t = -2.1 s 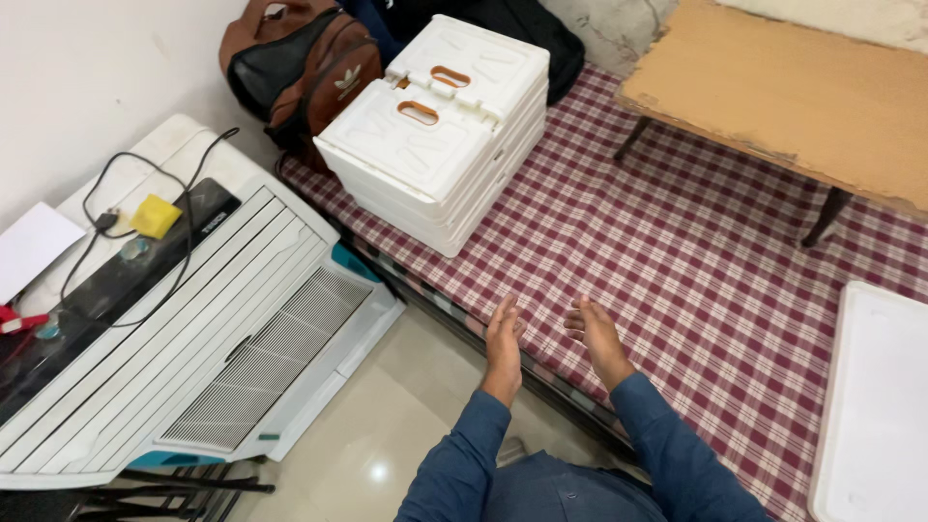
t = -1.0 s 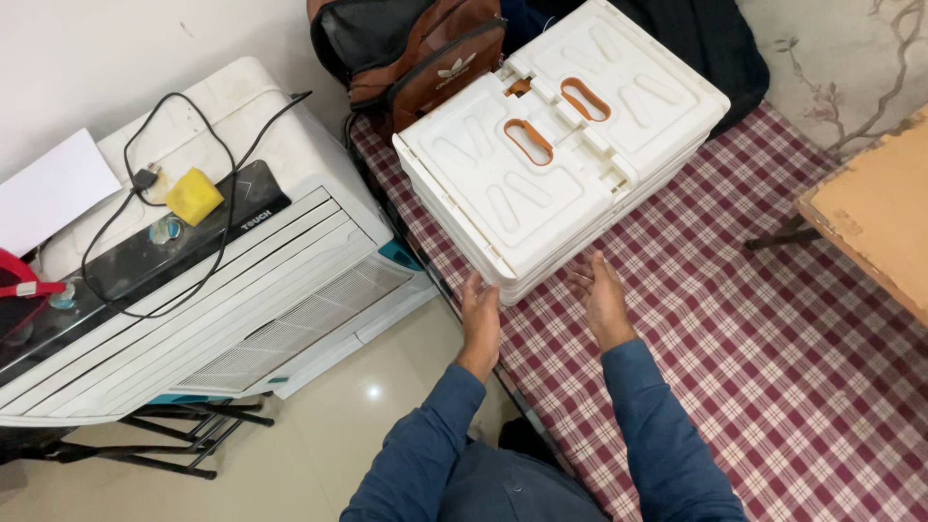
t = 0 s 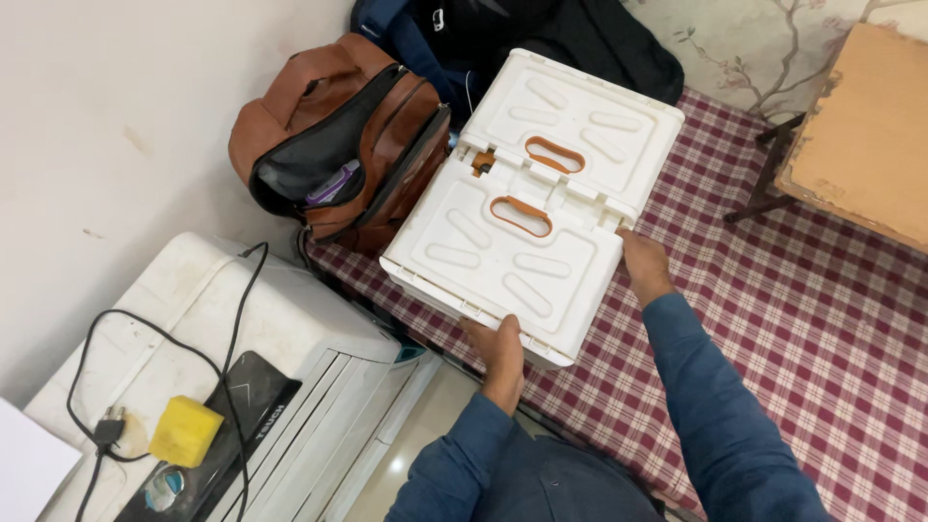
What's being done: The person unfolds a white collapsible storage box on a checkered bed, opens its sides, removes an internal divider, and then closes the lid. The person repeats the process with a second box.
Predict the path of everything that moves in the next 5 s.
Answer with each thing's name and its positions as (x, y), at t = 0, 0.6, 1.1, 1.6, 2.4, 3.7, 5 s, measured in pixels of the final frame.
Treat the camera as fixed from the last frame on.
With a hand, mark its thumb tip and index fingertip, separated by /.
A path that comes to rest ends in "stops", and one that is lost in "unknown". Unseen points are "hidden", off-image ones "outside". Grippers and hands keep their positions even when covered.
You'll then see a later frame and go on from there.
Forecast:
left hand: (514, 323)/(463, 316) (498, 331)/(464, 310) (501, 337)/(461, 316) (501, 338)/(467, 312) (501, 342)/(484, 332) (502, 342)/(511, 334) (505, 340)/(512, 336)
right hand: (621, 228)/(612, 240) (621, 243)/(628, 250) (623, 248)/(627, 262) (627, 256)/(615, 264) (528, 342)/(540, 307) (526, 383)/(528, 330) (540, 371)/(543, 330)

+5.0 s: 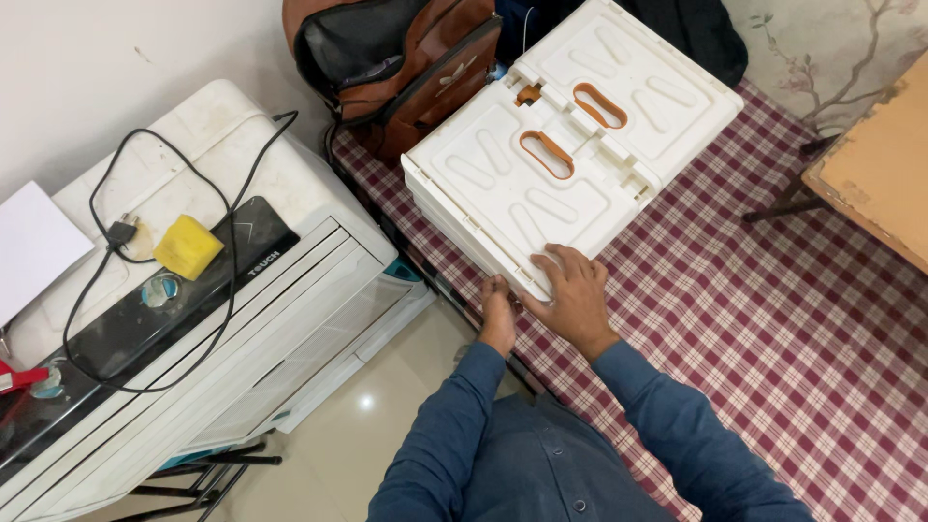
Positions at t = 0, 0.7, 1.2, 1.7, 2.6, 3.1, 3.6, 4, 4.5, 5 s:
left hand: (500, 276)/(507, 275) (501, 275)/(511, 277) (501, 271)/(501, 268) (499, 277)/(501, 274) (500, 278)/(502, 276) (500, 279)/(498, 275) (497, 268)/(500, 267) (540, 258)/(517, 252) (536, 261)/(507, 254) (533, 254)/(517, 244)
right hand: (524, 297)/(538, 259) (531, 311)/(537, 260) (534, 312)/(544, 261) (589, 282)/(557, 286) (581, 288)/(559, 291) (589, 271)/(551, 289) (604, 264)/(564, 266) (609, 259)/(571, 261) (653, 186)/(632, 192) (652, 186)/(641, 187)

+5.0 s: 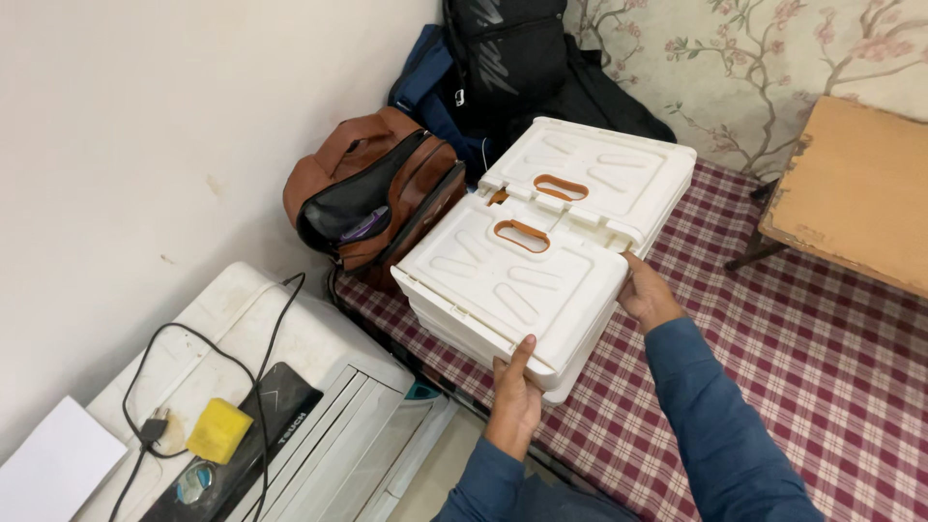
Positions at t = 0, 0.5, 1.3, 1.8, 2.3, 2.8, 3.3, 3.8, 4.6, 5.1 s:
white collapsible storage box with orange handles: (542, 220) (579, 228) (793, 386) outside (913, 508) (846, 465) (827, 468) (842, 473) (888, 521) outside
left hand: (530, 340)/(515, 333) (535, 360)/(515, 338) outside/(651, 482) outside outside/(735, 481) (692, 435)/(680, 437) (678, 461)/(659, 441) (689, 503)/(681, 452) (734, 514)/(721, 459) (692, 487)/(655, 444)
right hand: (620, 253)/(611, 255) (656, 286)/(640, 282) (846, 479)/(819, 449) outside outside outside/(803, 521) outside (782, 518)/outside (729, 458)/(748, 463) (712, 456)/(708, 446)

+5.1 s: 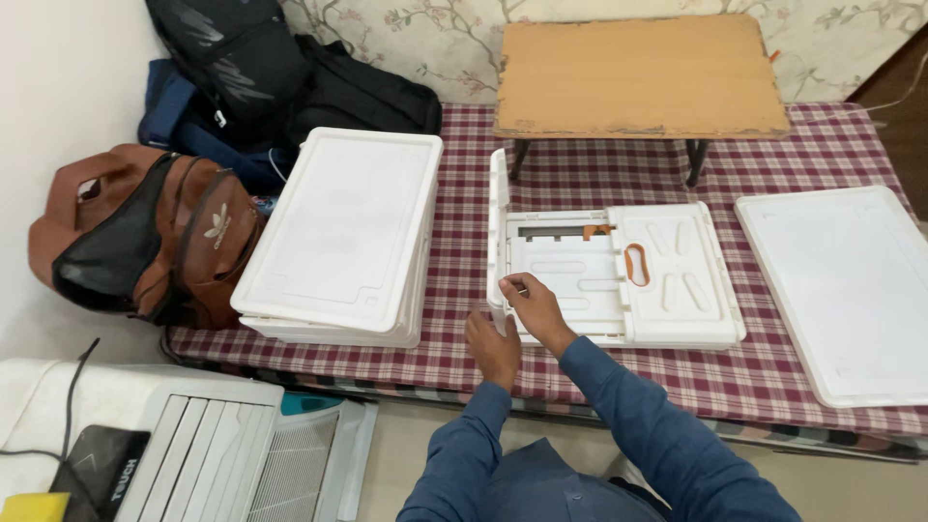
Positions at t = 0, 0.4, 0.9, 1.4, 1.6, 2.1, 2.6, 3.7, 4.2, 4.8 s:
white collapsible storage box with orange handles: (612, 273) (621, 270) (608, 268) (637, 263) (648, 258) (660, 264) (660, 264) (608, 275) (609, 275) (622, 260)
left hand: (512, 320)/(476, 304) (551, 337)/(538, 339) (597, 348)/(582, 331) (612, 312)/(600, 306) (634, 301)/(624, 295) (690, 284)/(680, 276) (675, 290)/(663, 283) (565, 248)/(565, 250) (566, 244)/(566, 247) (585, 247)/(575, 242)
right hand: (503, 284)/(506, 283) (602, 326)/(610, 309) (638, 338)/(614, 324) (652, 328)/(654, 312) (680, 317)/(686, 302) (785, 299)/(801, 286) (803, 299)/(819, 276) (608, 271)/(619, 239) (604, 268)/(615, 241) (625, 259)/(635, 227)

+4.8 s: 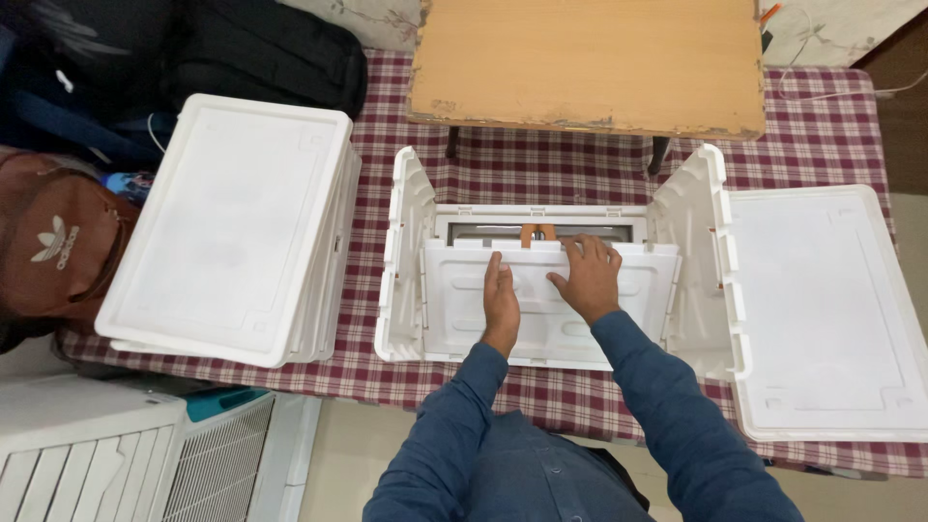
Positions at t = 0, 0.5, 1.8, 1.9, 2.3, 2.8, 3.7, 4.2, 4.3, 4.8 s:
white collapsible storage box with orange handles: (547, 278) (556, 303) (533, 329) (534, 327) (539, 327) (545, 314) (542, 326) (530, 366) (519, 376) (469, 431)
left hand: (504, 266)/(499, 253) (522, 326)/(496, 296) (444, 363)/(398, 329) (446, 364)/(409, 328) (519, 372)/(503, 321) (594, 393)/(603, 337) (577, 391)/(580, 349) (569, 437)/(557, 394) (565, 450)/(551, 411) outside/(470, 497)
right hand: (550, 278)/(564, 241) (566, 330)/(575, 299) (560, 376)/(576, 355) (559, 377)/(576, 353) (600, 387)/(608, 355) (693, 395)/(733, 344) (660, 374)/(697, 363) (617, 437)/(650, 429) (597, 452)/(631, 444) outside/(501, 512)

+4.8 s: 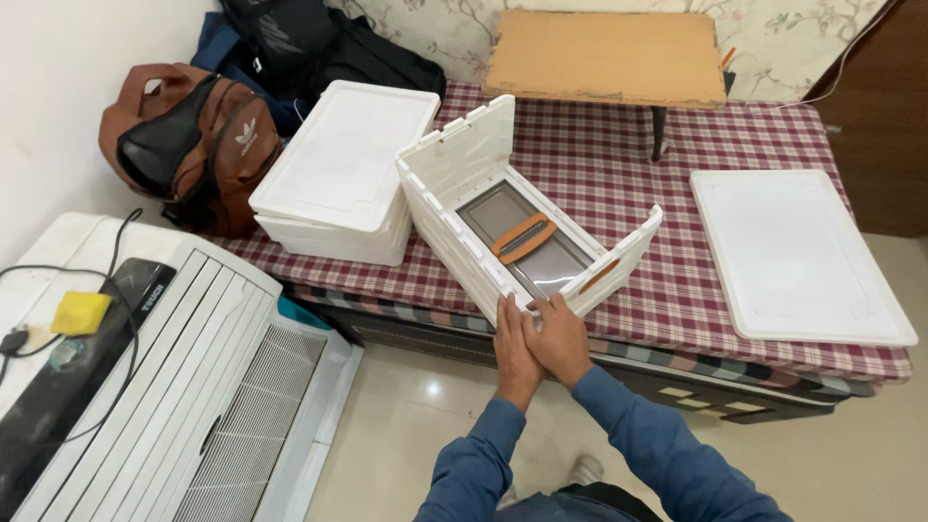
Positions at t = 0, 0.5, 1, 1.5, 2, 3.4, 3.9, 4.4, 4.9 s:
white collapsible storage box with orange handles: (515, 232) (526, 227) (525, 223) (526, 215) (517, 204) (495, 172) (488, 164) (483, 180) (483, 176)
left hand: (546, 326)/(509, 291) (529, 316)/(512, 291) (522, 294)/(484, 289) (518, 292)/(480, 284) (491, 278)/(459, 262) (415, 235)/(403, 223) (423, 225)/(391, 225) (412, 226)/(382, 225) (414, 226)/(385, 226)
right hand: (524, 315)/(531, 307) (566, 306)/(559, 282) (618, 243)/(627, 217) (620, 247)/(633, 225) (605, 254)/(623, 234) (536, 251)/(556, 245) (505, 213)/(509, 213) (455, 255)/(448, 249) (447, 258)/(451, 248)

